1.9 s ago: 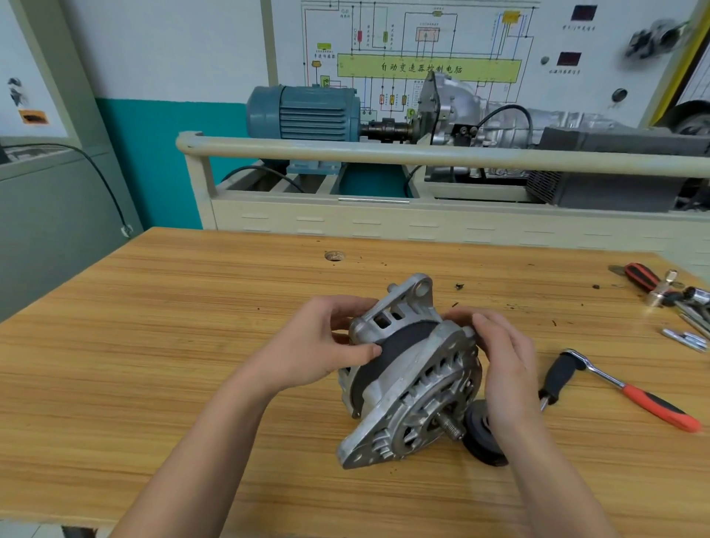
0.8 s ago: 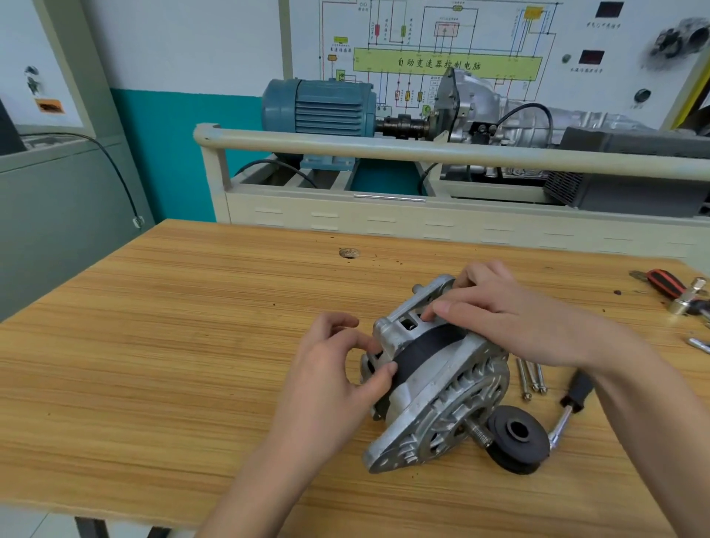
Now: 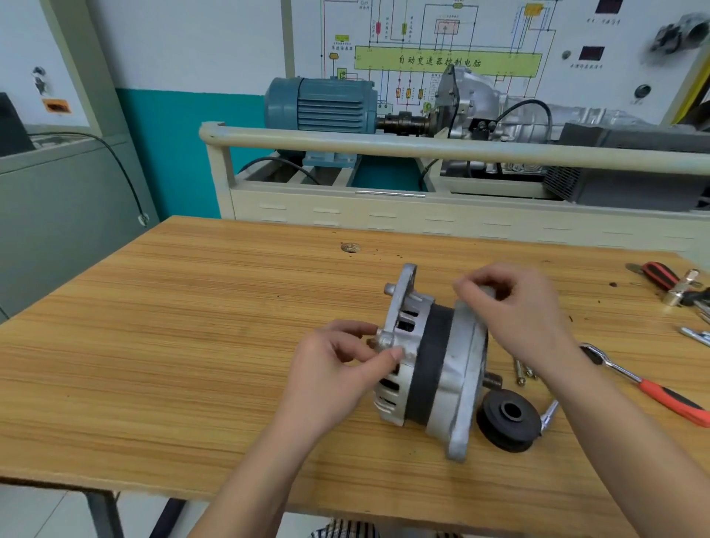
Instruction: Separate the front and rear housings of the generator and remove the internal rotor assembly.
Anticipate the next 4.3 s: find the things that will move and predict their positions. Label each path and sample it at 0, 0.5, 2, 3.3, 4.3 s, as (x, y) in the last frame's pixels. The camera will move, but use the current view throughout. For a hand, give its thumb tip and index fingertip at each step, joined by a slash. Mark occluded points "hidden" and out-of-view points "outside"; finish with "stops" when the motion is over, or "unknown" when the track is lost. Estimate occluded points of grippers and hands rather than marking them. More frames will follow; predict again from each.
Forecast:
silver generator (alternator) with black band: (433, 363) (434, 364) (434, 379) (488, 385) (478, 378)
left hand: (401, 351)/(391, 369) (444, 292)/(407, 275) (440, 266)/(427, 279) (495, 301)/(466, 296) (482, 276)/(438, 299)
right hand: (450, 276)/(449, 290) (447, 302)/(458, 283) (452, 335)/(472, 325) (531, 346)/(560, 330) (520, 332)/(541, 313)

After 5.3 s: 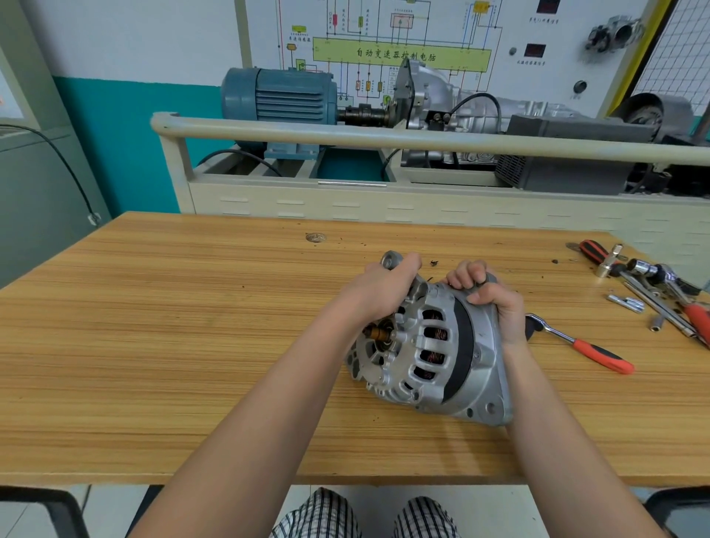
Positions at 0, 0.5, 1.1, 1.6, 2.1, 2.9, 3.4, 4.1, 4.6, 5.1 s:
left hand: (423, 253)/(393, 278) (449, 290)/(398, 254) (466, 367)/(389, 255) (454, 344)/(407, 279) (446, 354)/(391, 263) (414, 346)/(393, 326) (423, 337)/(419, 319) (413, 319)/(426, 321) (377, 314)/(387, 293) (371, 303)/(371, 336)
right hand: (467, 301)/(481, 283) (466, 300)/(480, 283) (462, 293)/(460, 270) (424, 279)/(404, 282) (446, 276)/(414, 275) (459, 285)/(430, 276) (459, 286)/(431, 277) (458, 285)/(430, 276) (462, 284)/(439, 275) (397, 282)/(413, 268)

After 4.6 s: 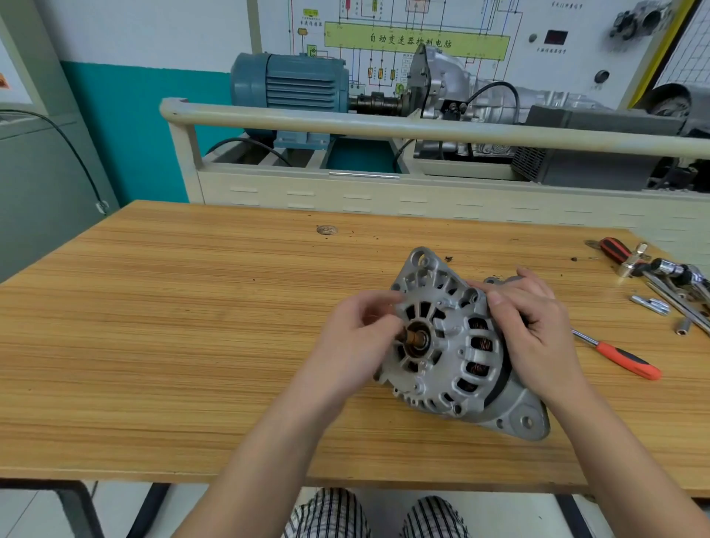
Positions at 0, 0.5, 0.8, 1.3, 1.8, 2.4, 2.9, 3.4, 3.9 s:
silver generator (alternator) with black band: (457, 346) (454, 334) (454, 336) (431, 332) (416, 332) (412, 335) (412, 337) (390, 326) (385, 330)
left hand: (397, 313)/(408, 291) (388, 300)/(386, 335) (389, 296)/(383, 327) (395, 269)/(361, 301) (388, 265)/(352, 291) (386, 268)/(353, 292) (356, 245)/(338, 293) (332, 242)/(322, 284) (336, 231)/(353, 248)
right hand: (490, 285)/(464, 273) (419, 280)/(434, 265) (439, 302)/(444, 289) (455, 309)/(454, 279) (440, 312)/(444, 284) (438, 343)/(447, 285) (432, 361)/(454, 287) (450, 285)/(450, 261) (421, 293)/(426, 271)

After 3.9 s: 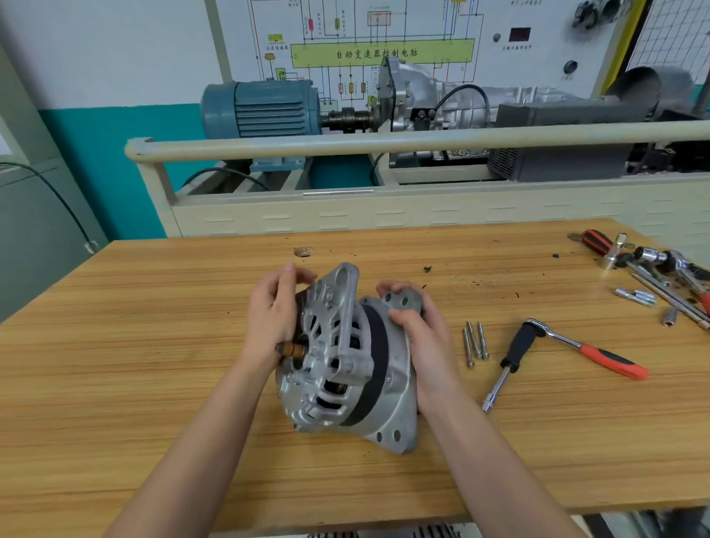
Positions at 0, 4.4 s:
silver generator (alternator) with black band: (351, 359) (331, 389)
left hand: (293, 261)/(313, 277) (294, 303)/(293, 321)
right hand: (385, 317)/(386, 294) (293, 338)/(294, 300)

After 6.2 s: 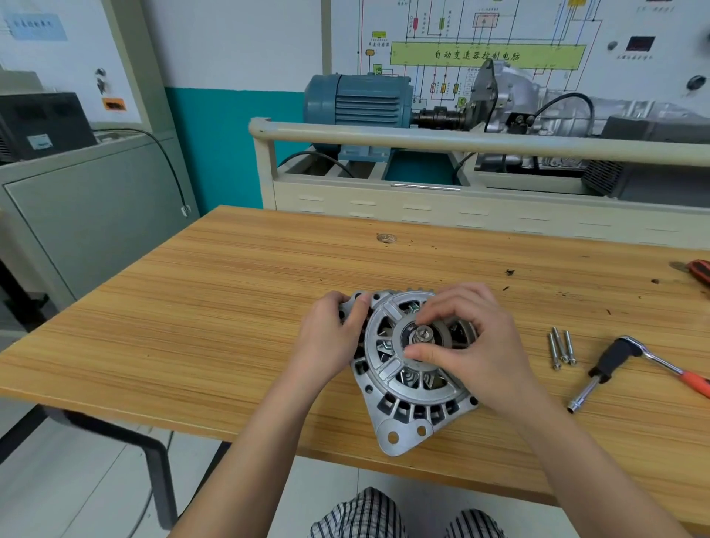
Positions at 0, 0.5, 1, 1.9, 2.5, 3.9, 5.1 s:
silver generator (alternator) with black band: (410, 362) (409, 362) (412, 361) (410, 355) (408, 349) (401, 336) (416, 330)
left hand: (371, 289)/(363, 314) (367, 291)/(352, 323) (371, 309)/(355, 313) (390, 309)/(377, 307) (389, 297)/(375, 299) (351, 301)/(360, 298) (419, 310)/(412, 274)
right hand: (399, 352)/(410, 319) (418, 336)/(405, 321) (423, 380)/(445, 281) (476, 328)/(470, 307) (472, 336)/(465, 318) (432, 310)/(432, 293) (446, 326)/(464, 308)

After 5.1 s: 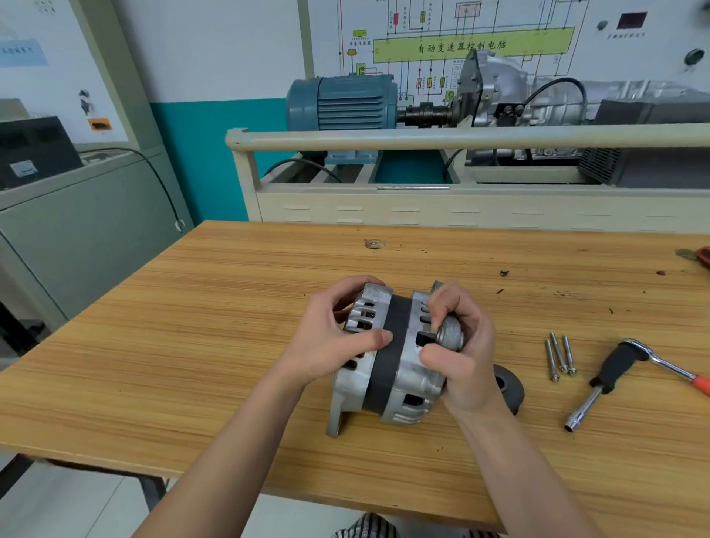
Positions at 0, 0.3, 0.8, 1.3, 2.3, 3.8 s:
silver generator (alternator) with black band: (390, 355) (389, 352) (385, 356) (385, 354) (388, 346) (420, 344)
left hand: (392, 333)/(387, 291) (390, 333)/(388, 288) (393, 267)/(390, 292) (338, 291)/(354, 302) (314, 336)/(343, 341) (351, 281)/(369, 315)
right hand: (420, 351)/(439, 329) (416, 353)/(438, 328) (412, 344)/(430, 331) (409, 345)/(432, 338) (409, 331)/(425, 333) (426, 321)/(447, 333)

